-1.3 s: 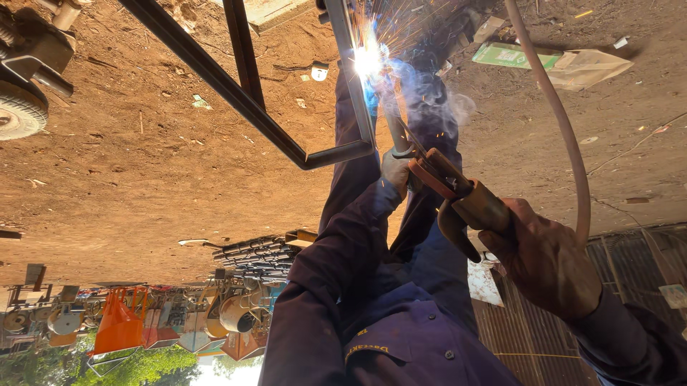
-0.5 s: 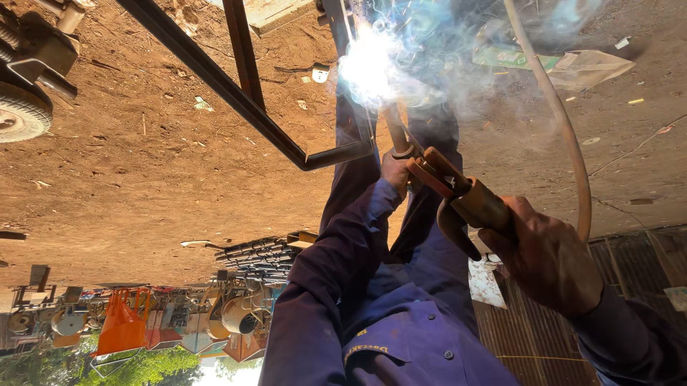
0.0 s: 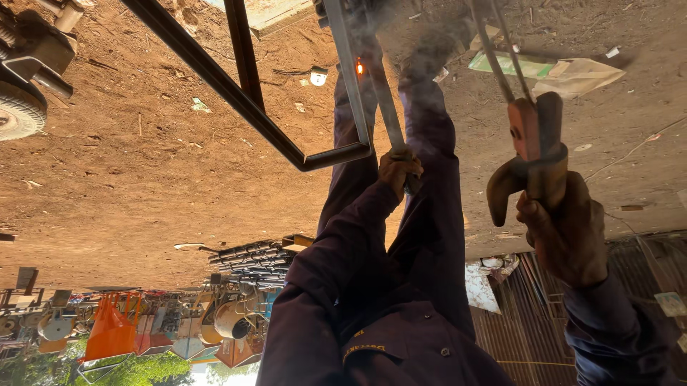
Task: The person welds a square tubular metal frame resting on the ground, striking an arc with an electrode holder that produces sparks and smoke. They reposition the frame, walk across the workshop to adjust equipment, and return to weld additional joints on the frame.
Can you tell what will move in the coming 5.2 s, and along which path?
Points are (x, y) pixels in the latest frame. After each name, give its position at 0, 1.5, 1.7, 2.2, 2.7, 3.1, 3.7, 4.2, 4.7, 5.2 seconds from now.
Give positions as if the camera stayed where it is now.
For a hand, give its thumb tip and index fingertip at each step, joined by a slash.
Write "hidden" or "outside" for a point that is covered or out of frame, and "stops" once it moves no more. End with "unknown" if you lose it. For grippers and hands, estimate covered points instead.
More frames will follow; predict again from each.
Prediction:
electrode holder with red jaw: (540, 166) (551, 160) (543, 168) (500, 172) (459, 190) (463, 178) (524, 80) (460, 20) outside outside
steel bending bar with two pins: (388, 109) (412, 35) (418, 27) (363, 115) (325, 162) (321, 158) (334, 159) stops
welded metal frame: (253, 109) (253, 109) (253, 109) (253, 109) (253, 109) (253, 109) (348, 59) (352, 49) (333, 76) (333, 70)
left hand: (418, 170)/(412, 158) (443, 83)/(425, 79) (437, 77)/(414, 76) (381, 165)/(373, 157) (353, 181)/(350, 181) (346, 173)/(342, 167) (343, 97)/(336, 108) (357, 94)/(346, 107) (360, 96)/(349, 111) (364, 105)/(353, 117)
right hand: (525, 198)/(538, 193) (541, 183)/(561, 170) (528, 190)/(540, 179) (488, 190)/(500, 183) (452, 210)/(460, 194) (454, 203)/(463, 178) (519, 158)/(535, 84) (477, 120)/outside (403, 37)/outside outside

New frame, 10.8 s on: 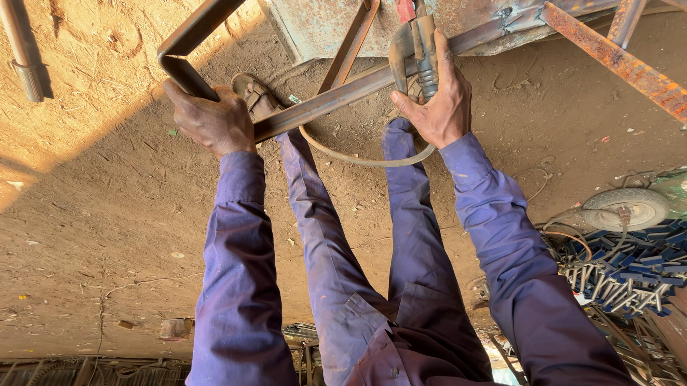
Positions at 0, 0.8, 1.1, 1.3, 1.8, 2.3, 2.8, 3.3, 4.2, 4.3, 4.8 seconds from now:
electrode holder with red jaw: (420, 42) (418, 43) (419, 42) (420, 42) (436, 61) (438, 91) (429, 62) (424, 60) stops
right hand: (393, 96)/(441, 30) (394, 96)/(440, 30) (395, 97)/(440, 30) (395, 97)/(443, 31) (404, 108)/(460, 52) (412, 141)/(460, 87) (407, 116)/(454, 50) (404, 114)/(449, 49) (402, 112)/(446, 45) stops

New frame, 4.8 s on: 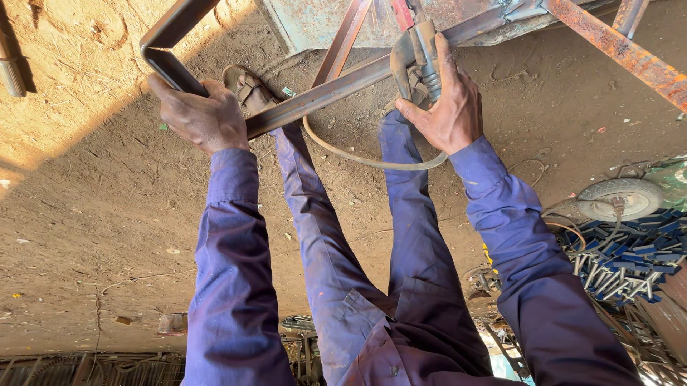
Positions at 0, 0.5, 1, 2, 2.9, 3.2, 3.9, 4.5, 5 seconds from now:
electrode holder with red jaw: (420, 46) (419, 46) (418, 46) (444, 60) (411, 132) (412, 112) (408, 93) stops
left hand: (204, 84)/(162, 74) (204, 85)/(159, 75) (201, 84)/(160, 73) (204, 87)/(176, 77) (194, 92)/(151, 75) (193, 91)/(150, 76) (192, 89)/(142, 73) (196, 88)/(140, 72) (194, 90)/(135, 76)
right hand: (400, 106)/(443, 32) (398, 104)/(443, 31) (398, 105)/(443, 30) (415, 111)/(470, 50) (392, 165)/(428, 127) (390, 141)/(429, 102) (387, 128)/(427, 85) (387, 126)/(427, 80) (388, 124)/(428, 79)

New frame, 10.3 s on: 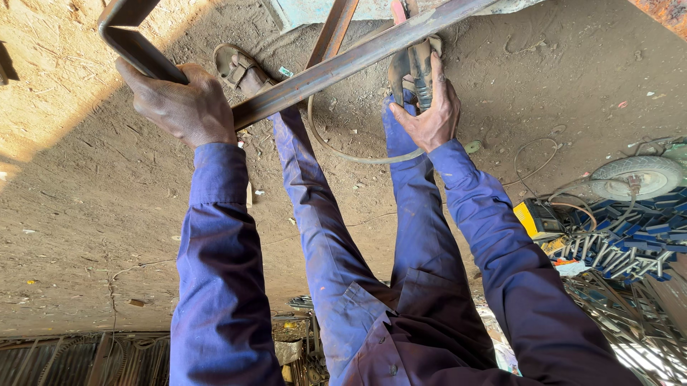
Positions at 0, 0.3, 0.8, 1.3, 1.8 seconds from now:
left hand: (180, 71)/(125, 52) (179, 73)/(111, 52) (179, 75)/(116, 53) (177, 71)/(135, 54) (175, 74)/(120, 51)
right hand: (392, 106)/(436, 53) (391, 106)/(435, 53) (394, 113)/(440, 63) (391, 117)/(435, 68) (390, 108)/(434, 55)

